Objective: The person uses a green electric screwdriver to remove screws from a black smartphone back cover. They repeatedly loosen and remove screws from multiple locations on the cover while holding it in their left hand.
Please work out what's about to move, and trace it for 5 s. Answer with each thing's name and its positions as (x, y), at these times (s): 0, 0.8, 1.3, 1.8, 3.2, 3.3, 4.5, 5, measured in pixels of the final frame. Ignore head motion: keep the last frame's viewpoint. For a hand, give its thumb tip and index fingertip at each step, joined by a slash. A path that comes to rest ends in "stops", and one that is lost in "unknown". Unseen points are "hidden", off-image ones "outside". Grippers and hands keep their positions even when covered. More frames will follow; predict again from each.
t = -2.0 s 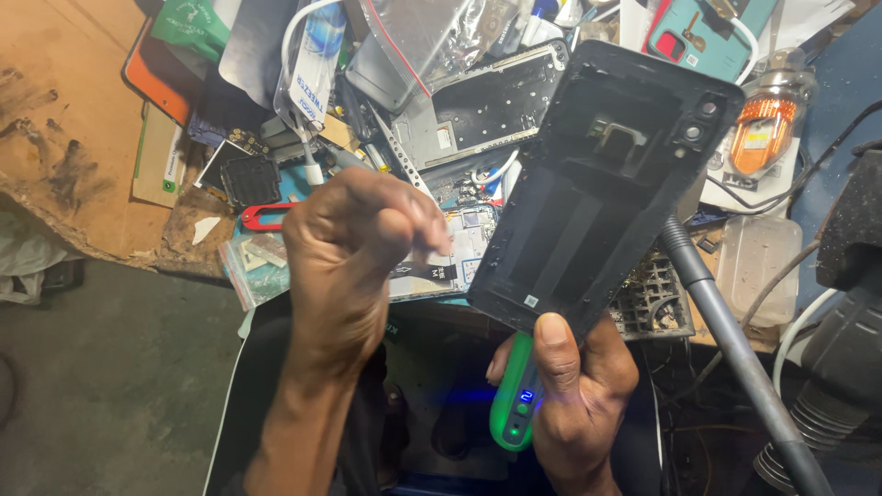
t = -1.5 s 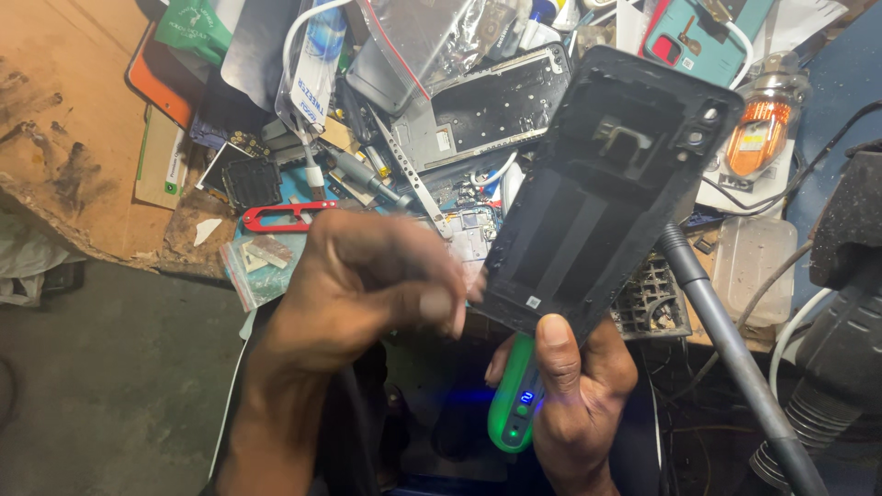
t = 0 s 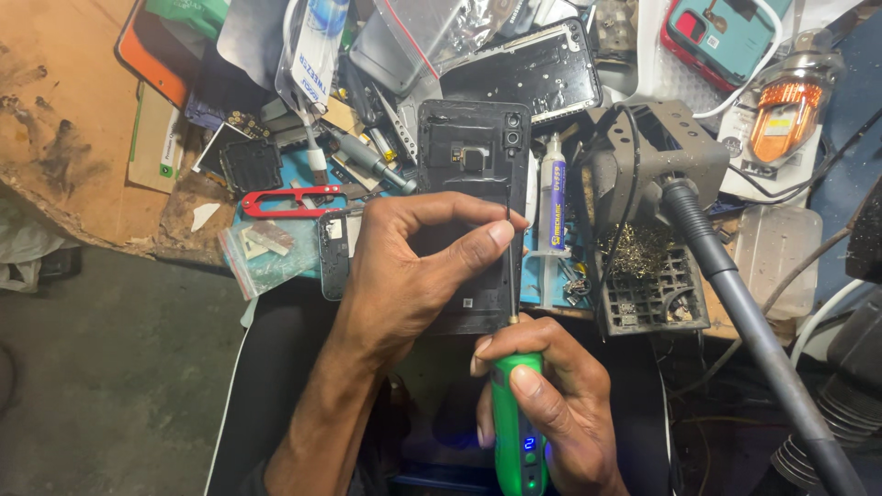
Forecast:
black smartphone back cover: (469, 214) (484, 207) (477, 195) (506, 212) (455, 180) (450, 177) (491, 206) (499, 200)
green electric screwdriver: (518, 413) (514, 413) (506, 420) (513, 421) (494, 419) (494, 421) (520, 413) (522, 415)
left hand: (507, 229)/(515, 223) (512, 220)/(523, 227) (503, 205)/(523, 212) (524, 226)/(550, 241) (481, 186)/(502, 174) (480, 184)/(501, 173) (507, 230)/(535, 231) (494, 222)/(527, 226)
right hand: (525, 377)/(487, 355) (528, 369)/(490, 354) (524, 378)/(482, 370) (532, 377)/(490, 369) (488, 375)/(465, 364) (485, 376)/(462, 364) (568, 383)/(512, 376) (575, 355)/(524, 366)

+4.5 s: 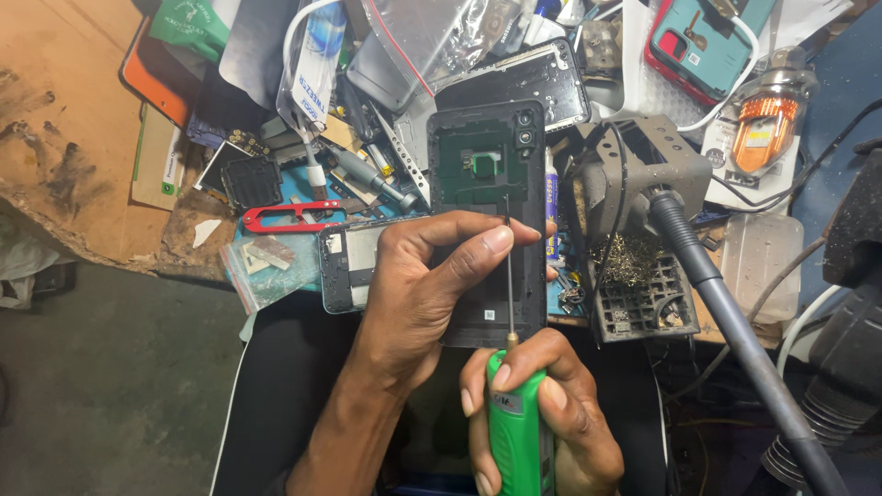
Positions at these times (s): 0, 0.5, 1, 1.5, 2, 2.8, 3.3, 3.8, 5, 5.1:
black smartphone back cover: (488, 218) (495, 212) (474, 198) (463, 194) (466, 184) (449, 181) (463, 187) (474, 193) (479, 188) (465, 192)
green electric screwdriver: (518, 416) (521, 419) (515, 412) (508, 416) (505, 416) (498, 416) (505, 418) (508, 415) (527, 413) (528, 413)
left hand: (504, 240)/(530, 240) (491, 233)/(523, 236) (497, 221)/(515, 230) (492, 215)/(507, 226) (484, 200)/(512, 193) (496, 202)/(481, 221) (498, 209)/(493, 225) (519, 206)/(506, 214) (512, 217)/(503, 219) (504, 209)/(499, 212)
right hand: (564, 386)/(510, 381) (570, 359)/(521, 371) (565, 358)/(510, 368) (554, 371)/(493, 376) (553, 382)/(489, 384) (533, 383)/(479, 383) (550, 380)/(494, 383) (551, 379)/(492, 378) (582, 368)/(527, 371) (582, 368)/(526, 371)

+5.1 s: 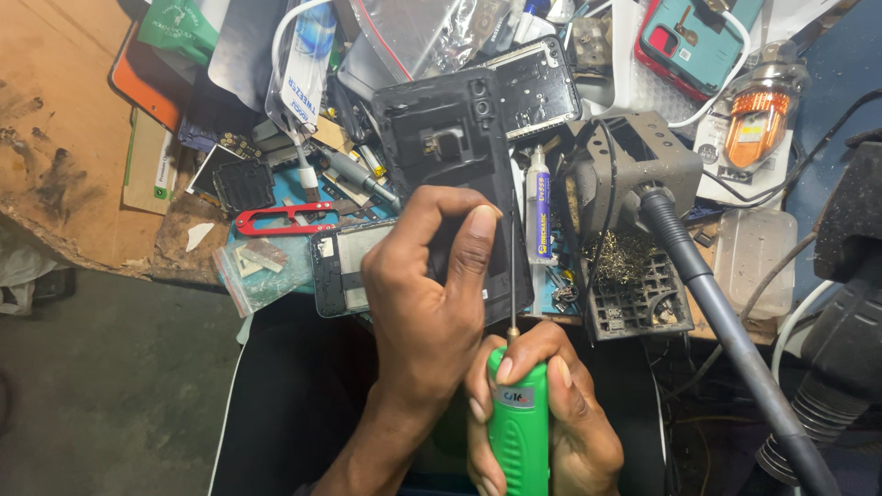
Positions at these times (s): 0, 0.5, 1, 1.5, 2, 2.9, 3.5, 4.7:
black smartphone back cover: (453, 194) (459, 212) (463, 208) (473, 203) (460, 186) (462, 211) (546, 227) (454, 232)
green electric screwdriver: (520, 415) (513, 418) (513, 419) (554, 434) (561, 436) (521, 413) (512, 424) (496, 428)
left hand: (492, 211)/(488, 214) (499, 222)/(499, 210) (492, 213)/(491, 214) (507, 230)/(498, 227) (495, 220)/(482, 213) (464, 235)/(469, 253) (424, 252)/(433, 259) (377, 175)/(487, 168)
right hand: (573, 369)/(517, 372) (556, 375)/(499, 382) (558, 375)/(497, 386) (588, 368)/(570, 404) (588, 385)/(586, 407) (538, 368)/(509, 337) (530, 363)/(496, 348) (508, 375)/(460, 374)

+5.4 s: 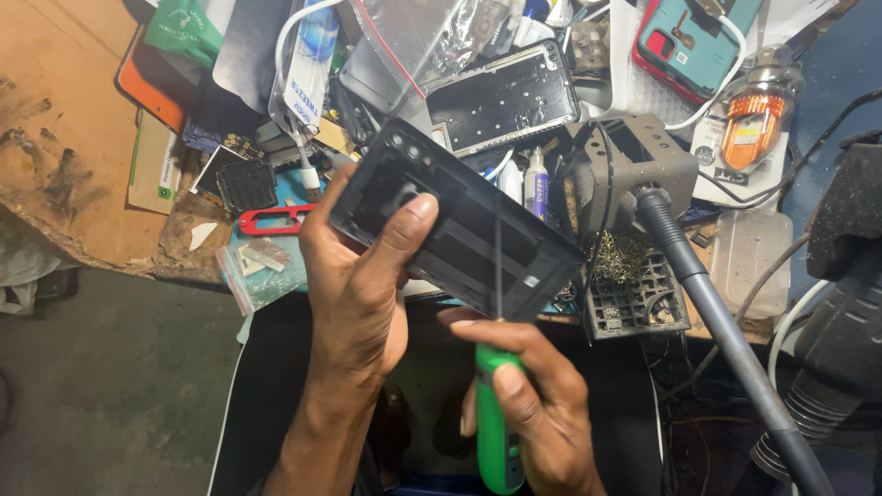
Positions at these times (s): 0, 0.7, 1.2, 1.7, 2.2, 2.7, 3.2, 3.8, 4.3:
black smartphone back cover: (456, 225) (389, 166) (395, 176) (379, 173) (379, 177) (376, 178) (383, 179) stops
green electric screwdriver: (498, 409) (482, 408) (481, 410) (483, 415) (488, 414) (480, 420) stops
left hand: (426, 207)/(408, 167) (322, 179)/(348, 146) (376, 190)/(384, 163) (360, 189)/(379, 168) (365, 191)/(381, 171) (364, 194)/(380, 173) (370, 195)/(388, 179) (377, 199)/(396, 185) (375, 200)/(394, 189)
right hand: (506, 365)/(463, 332) (491, 376)/(445, 315) (486, 373)/(441, 335) (491, 373)/(447, 347) (493, 370)/(451, 345) (481, 376)/(438, 361) stops

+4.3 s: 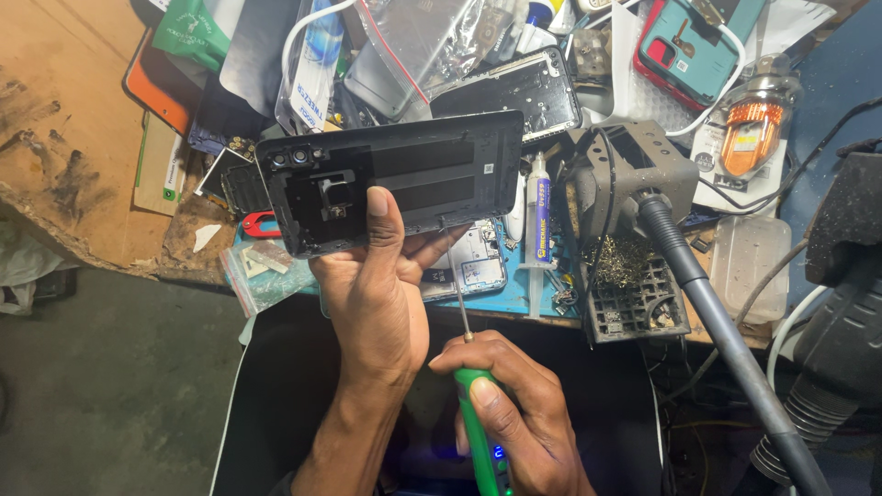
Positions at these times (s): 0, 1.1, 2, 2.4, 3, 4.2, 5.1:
black smartphone back cover: (391, 182) (418, 185) (481, 237) (487, 241) (449, 225) (470, 297) (450, 234)
green electric screwdriver: (480, 424) (488, 428) (489, 431) (488, 431) (477, 450) (505, 432) (514, 413)
left hand: (382, 201)/(400, 190) (404, 194)/(351, 158) (465, 237)/(482, 236) (462, 226)/(475, 226) (391, 188)/(410, 194) (471, 260)/(458, 295) (418, 206)/(403, 171)
right hand: (484, 382)/(441, 369) (493, 388)/(447, 370) (504, 401)/(454, 372) (513, 397)/(453, 378) (496, 430)/(436, 415) (494, 373)/(471, 365) (514, 365)/(498, 327)

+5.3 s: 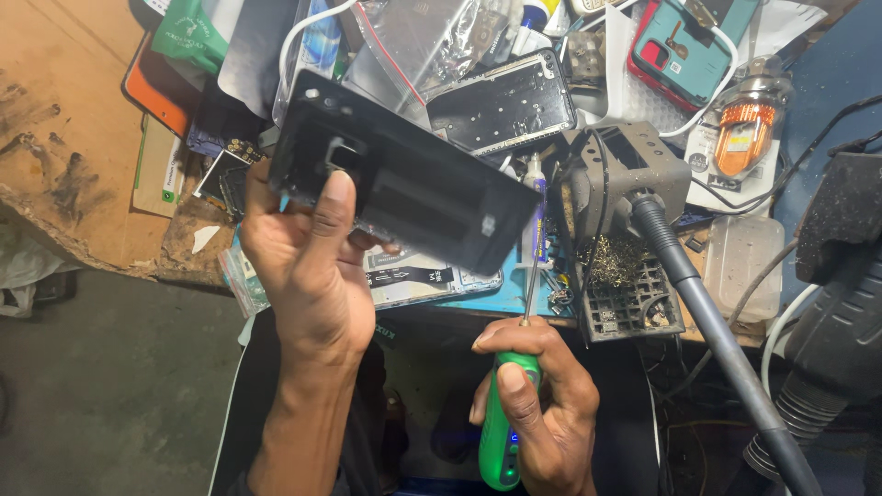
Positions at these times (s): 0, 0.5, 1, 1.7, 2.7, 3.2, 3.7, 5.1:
black smartphone back cover: (401, 175) (448, 168) (418, 167) (417, 172) stops
green electric screwdriver: (509, 413) (487, 412) (480, 410) (484, 414) (481, 420) (485, 420) (487, 420) (470, 429)
left hand: (345, 182)/(310, 150) (386, 193)/(368, 166) (352, 184)/(360, 142) (362, 183)/(380, 151) (363, 186)/(379, 158) (367, 189)/(385, 167) (368, 188)/(382, 163) (363, 182)/(380, 160)
right hand: (508, 370)/(485, 348) (480, 383)/(458, 334) (481, 381)/(462, 311) (485, 378)/(449, 340) (486, 379)/(442, 350) (491, 378)/(445, 349) (494, 378)/(448, 347) (471, 391)/(423, 381)

